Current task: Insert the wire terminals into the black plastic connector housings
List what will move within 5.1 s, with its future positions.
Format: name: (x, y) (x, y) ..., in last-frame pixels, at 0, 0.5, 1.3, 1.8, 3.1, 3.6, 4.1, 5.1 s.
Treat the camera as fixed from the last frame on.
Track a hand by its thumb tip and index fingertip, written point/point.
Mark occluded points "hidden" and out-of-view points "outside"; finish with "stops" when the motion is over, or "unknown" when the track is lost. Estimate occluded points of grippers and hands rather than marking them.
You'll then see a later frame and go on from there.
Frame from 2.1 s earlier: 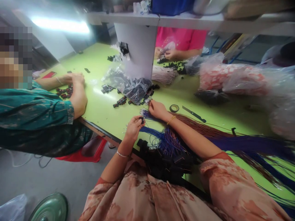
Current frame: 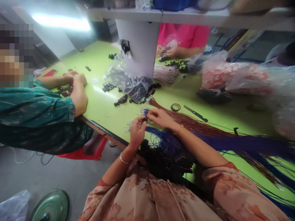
black connector housing: (117, 104) (117, 104) (122, 110) (129, 114) (138, 119) (138, 123) (139, 121) (141, 119)
blue wire with terminal: hidden hidden (141, 116) (138, 115) (141, 119) (143, 125) (145, 126) hidden
purple wire with terminal: hidden hidden hidden hidden hidden hidden (153, 111) (145, 117)
left hand: (148, 122)/(146, 118) (171, 143)/(176, 140) (124, 111)/(123, 107) (130, 114)/(128, 111) (139, 119)/(136, 117) (140, 123)/(138, 120) (141, 120)/(139, 118) (141, 119)/(141, 116)
right hand: (149, 116)/(149, 119) (145, 126)/(146, 127) (146, 121)/(145, 121) (142, 118)/(142, 119) (143, 121)/(144, 123) (145, 118)/(147, 121) (154, 110)/(154, 111) (146, 119)/(148, 120)

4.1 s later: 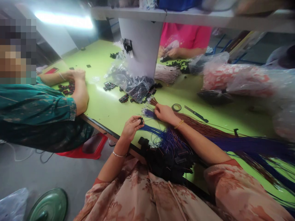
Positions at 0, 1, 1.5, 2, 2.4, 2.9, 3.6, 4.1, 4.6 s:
purple wire with terminal: (153, 111) (146, 116) (146, 118) (148, 118) hidden hidden hidden hidden hidden
brown wire with terminal: hidden hidden hidden hidden (159, 105) (154, 101) (147, 108) (147, 116) (146, 119)
right hand: (155, 110)/(155, 111) (147, 118)/(149, 119) (147, 120)/(148, 121) (149, 115)/(150, 118) (162, 105)/(161, 107) (156, 102)/(156, 103) (148, 108)/(148, 109) (149, 117)/(150, 118) (148, 120)/(149, 121)

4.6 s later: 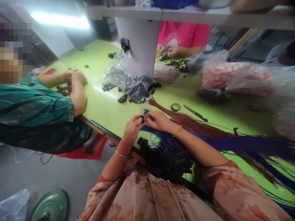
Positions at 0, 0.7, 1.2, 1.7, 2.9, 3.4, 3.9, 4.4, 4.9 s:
black connector housing: hidden hidden (125, 98) (127, 107) (138, 120) (138, 122) (138, 119) stops
purple wire with terminal: hidden hidden hidden hidden hidden hidden (146, 108) (143, 118) (143, 119)
left hand: (143, 119)/(142, 116) (200, 182)/(205, 173) (125, 102)/(127, 99) (129, 109)/(128, 105) (139, 122)/(137, 118) (140, 122)/(137, 120) (140, 120)/(138, 117) stops
right hand: (147, 120)/(148, 121) (146, 122)/(147, 124) (144, 123)/(144, 124) (141, 119)/(141, 120) (142, 123)/(143, 124) (144, 116)/(145, 119) (148, 106)/(148, 107) (145, 119)/(147, 121) (145, 119)/(148, 123)

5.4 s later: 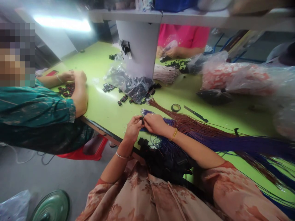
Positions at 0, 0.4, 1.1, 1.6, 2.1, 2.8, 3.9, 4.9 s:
black connector housing: (120, 103) (120, 103) (120, 103) (120, 103) (120, 103) (120, 103) (120, 103) (135, 119)
brown wire with terminal: hidden hidden (159, 105) (143, 107) (146, 118) (146, 120) hidden hidden
blue wire with terminal: hidden hidden hidden hidden hidden hidden (142, 125) (138, 119)
left hand: (143, 121)/(141, 118) (144, 121)/(141, 118) (144, 121)/(142, 118) (143, 121)/(141, 118) (143, 120)/(141, 118) (145, 122)/(142, 118) (137, 114)/(140, 108) (136, 122)/(134, 114)
right hand: (145, 122)/(145, 123) (146, 121)/(147, 124) (161, 103)/(160, 105) (145, 106)/(145, 108) (147, 119)/(149, 121) (147, 118)/(148, 122) (145, 126)/(145, 128) (141, 121)/(141, 122)

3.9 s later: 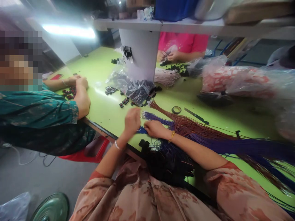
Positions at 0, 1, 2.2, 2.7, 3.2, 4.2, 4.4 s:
black connector housing: (122, 106) (137, 121) (139, 124) (140, 125) (140, 122) stops
blue wire with terminal: (144, 127) (140, 121) (142, 125) (143, 126) (146, 127) hidden hidden
purple wire with terminal: hidden hidden hidden hidden (153, 114) (145, 121) (144, 123)
left hand: (139, 116)/(142, 111) (138, 124)/(136, 116) (141, 126)/(138, 120) (141, 127)/(138, 122) (140, 122)/(139, 118) (141, 122)/(140, 119) (142, 123)/(140, 119)
right hand: (147, 128)/(147, 130) (143, 123)/(143, 124) (144, 126)/(145, 127) (145, 123)/(145, 125) (156, 116)/(155, 116) (147, 124)/(147, 124) (146, 124)/(147, 125)

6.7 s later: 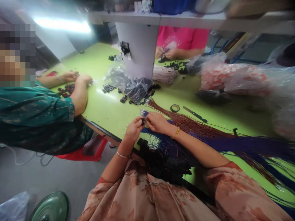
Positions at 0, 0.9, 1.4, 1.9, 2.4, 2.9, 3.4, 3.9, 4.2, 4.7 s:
black connector housing: hidden (130, 102) (128, 100) (128, 106) (134, 118) (137, 120) (138, 121) (138, 120) stops
left hand: (143, 120)/(143, 118) (194, 173)/(204, 170) (130, 102)/(131, 99) (130, 109)/(130, 104) (135, 118)/(135, 114) (138, 120)/(138, 116) stops
right hand: (147, 122)/(147, 123) (146, 126)/(147, 127) (146, 129)/(144, 128) (144, 123)/(143, 124) (140, 121)/(143, 125) (143, 122)/(146, 126) (142, 124)/(143, 126) (143, 122)/(143, 124) (142, 121)/(146, 124) (142, 120)/(145, 124)

